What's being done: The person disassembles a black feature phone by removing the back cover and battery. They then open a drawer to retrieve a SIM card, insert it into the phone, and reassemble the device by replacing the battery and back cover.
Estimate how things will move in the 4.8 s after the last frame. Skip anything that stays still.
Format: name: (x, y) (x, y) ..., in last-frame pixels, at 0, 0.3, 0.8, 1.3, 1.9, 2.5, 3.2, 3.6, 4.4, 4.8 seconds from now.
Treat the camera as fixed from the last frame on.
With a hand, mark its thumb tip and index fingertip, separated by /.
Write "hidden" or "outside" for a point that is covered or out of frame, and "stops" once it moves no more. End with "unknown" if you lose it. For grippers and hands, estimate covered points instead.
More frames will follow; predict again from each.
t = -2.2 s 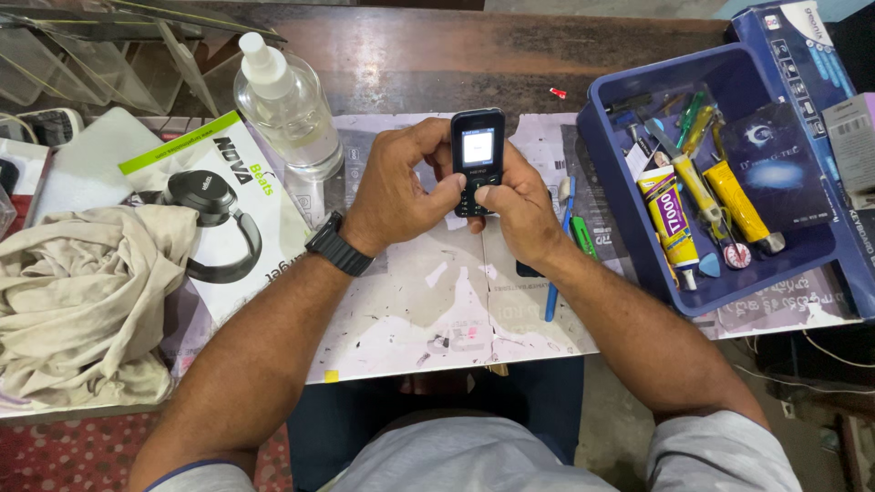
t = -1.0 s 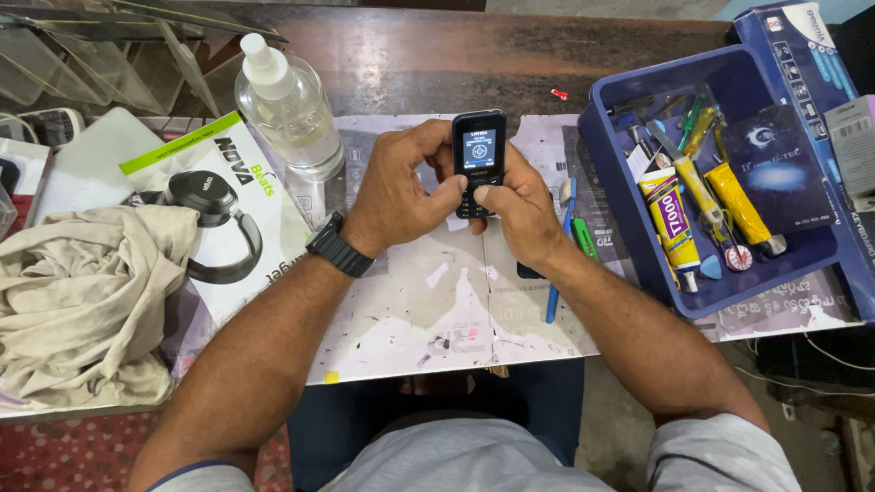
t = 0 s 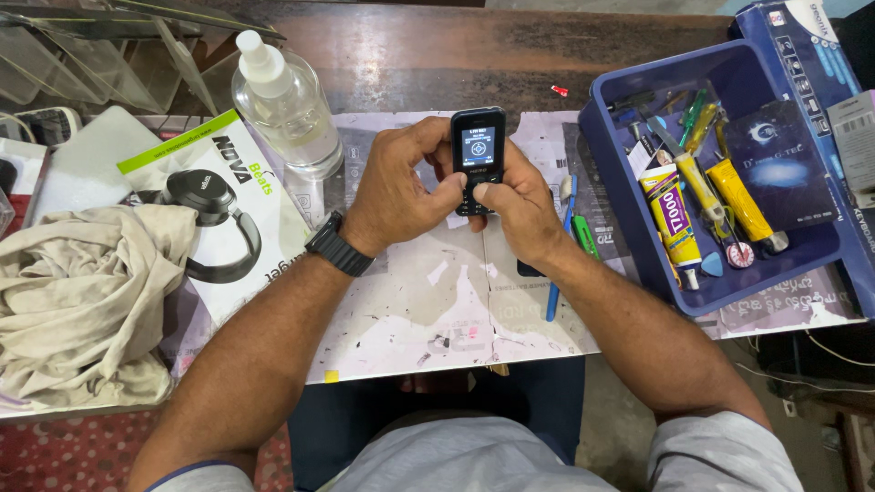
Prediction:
right hand: (483, 192)/(463, 156) (484, 188)/(464, 155) (488, 188)/(469, 162) (488, 187)/(471, 169) (488, 187)/(471, 169) (489, 191)/(470, 165) (489, 189)/(471, 172) stops

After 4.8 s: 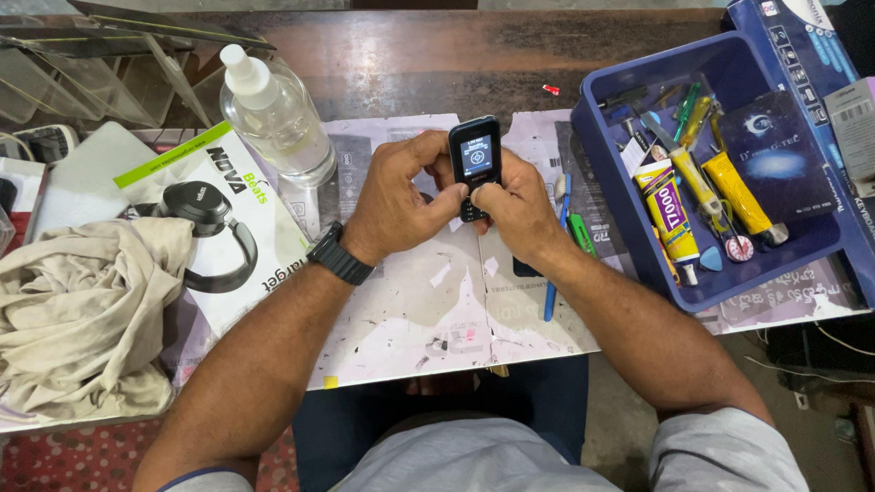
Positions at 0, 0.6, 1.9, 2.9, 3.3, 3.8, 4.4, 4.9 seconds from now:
right hand: (480, 195)/(464, 182) (480, 195)/(465, 181) (481, 197)/(459, 171) (482, 198)/(460, 169) stops

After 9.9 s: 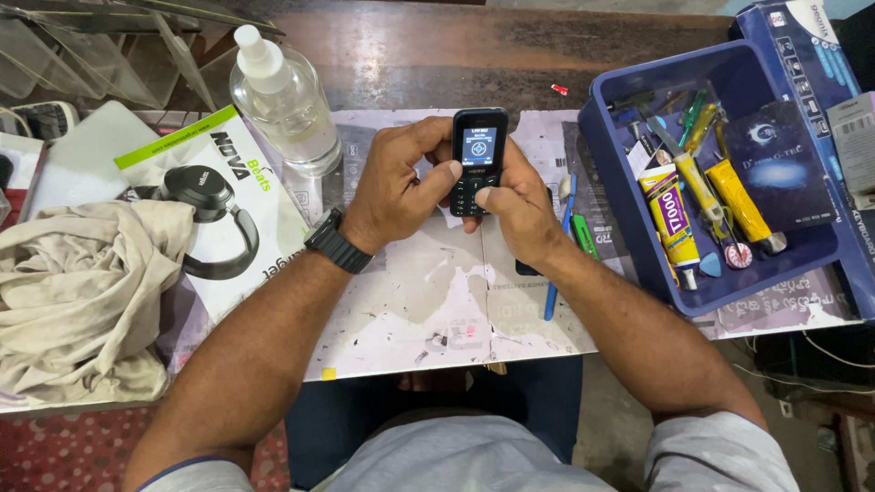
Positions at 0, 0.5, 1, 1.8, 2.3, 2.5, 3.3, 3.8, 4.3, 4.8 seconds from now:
black feature phone: (479, 161) (479, 161) (479, 161) (479, 161) (478, 161) (478, 153) (480, 155) (480, 156) (495, 161) (488, 179)
left hand: (452, 171)/(470, 129) (453, 169)/(471, 127) (452, 170)/(470, 129) (454, 170)/(471, 129) (454, 169)/(470, 128) (454, 162)/(463, 130) (456, 164)/(464, 133) (457, 161)/(464, 132) (452, 139)/(467, 109) (459, 150)/(468, 133)
right hand: (487, 197)/(462, 148) (488, 195)/(462, 146) (488, 197)/(462, 147) (487, 196)/(462, 146) (484, 194)/(464, 145) (453, 197)/(479, 140) (448, 197)/(470, 151) (472, 187)/(465, 145) (512, 195)/(453, 172) (506, 208)/(441, 196)

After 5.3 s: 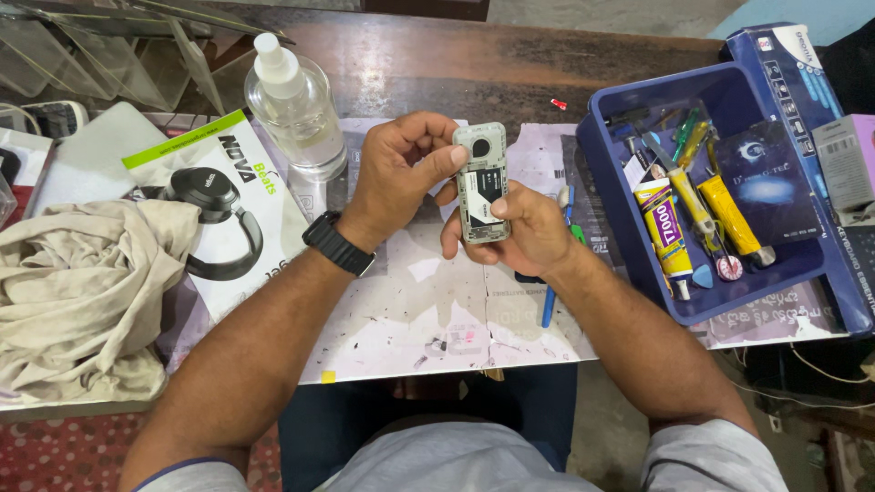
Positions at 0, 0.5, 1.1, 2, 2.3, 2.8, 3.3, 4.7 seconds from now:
black feature phone: (483, 183) (470, 196) (469, 194) (470, 194) (470, 194) (473, 196) (478, 190) (487, 153)
left hand: (461, 152)/(463, 146) (459, 140)/(466, 152) (441, 129)/(466, 144) (444, 132)/(466, 143) (445, 133)/(465, 144) (445, 135)/(467, 142) (454, 159)/(469, 143) (465, 160)/(468, 143)
right hand: (499, 203)/(444, 198) (484, 218)/(434, 220) (477, 219)/(432, 204) (481, 219)/(435, 205) (485, 216)/(435, 207) (487, 218)/(436, 209) (489, 214)/(448, 206) (494, 182)/(473, 142)

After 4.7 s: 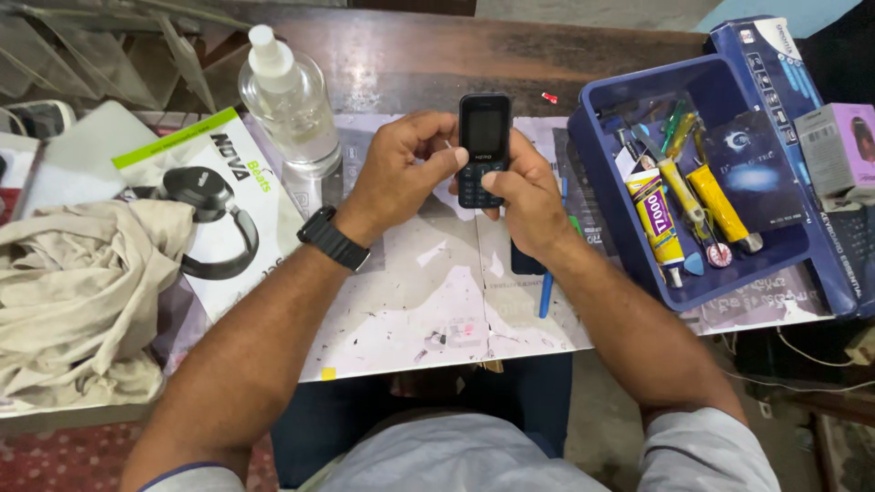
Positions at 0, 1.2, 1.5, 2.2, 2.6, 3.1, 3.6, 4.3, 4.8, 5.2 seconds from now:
black feature phone: (483, 150) (480, 155) (478, 157) (475, 159) (475, 160) (478, 157) (473, 159) (459, 181) (454, 191) (452, 192)
left hand: (462, 157)/(464, 141) (460, 167)/(475, 127) (457, 174)/(473, 129) (456, 175)/(473, 130) (456, 174)/(471, 133) (458, 176)/(472, 127) (467, 158)/(488, 127) (450, 152)/(492, 118) (439, 166)/(492, 127) (438, 170)/(489, 134)
right hand: (490, 179)/(469, 140) (497, 189)/(466, 140) (495, 192)/(463, 146) (494, 193)/(461, 149) (491, 193)/(461, 149) (482, 186)/(464, 149) (446, 212)/(456, 144) (441, 236)/(440, 227) (443, 242)/(436, 217) (440, 244)/(438, 229)

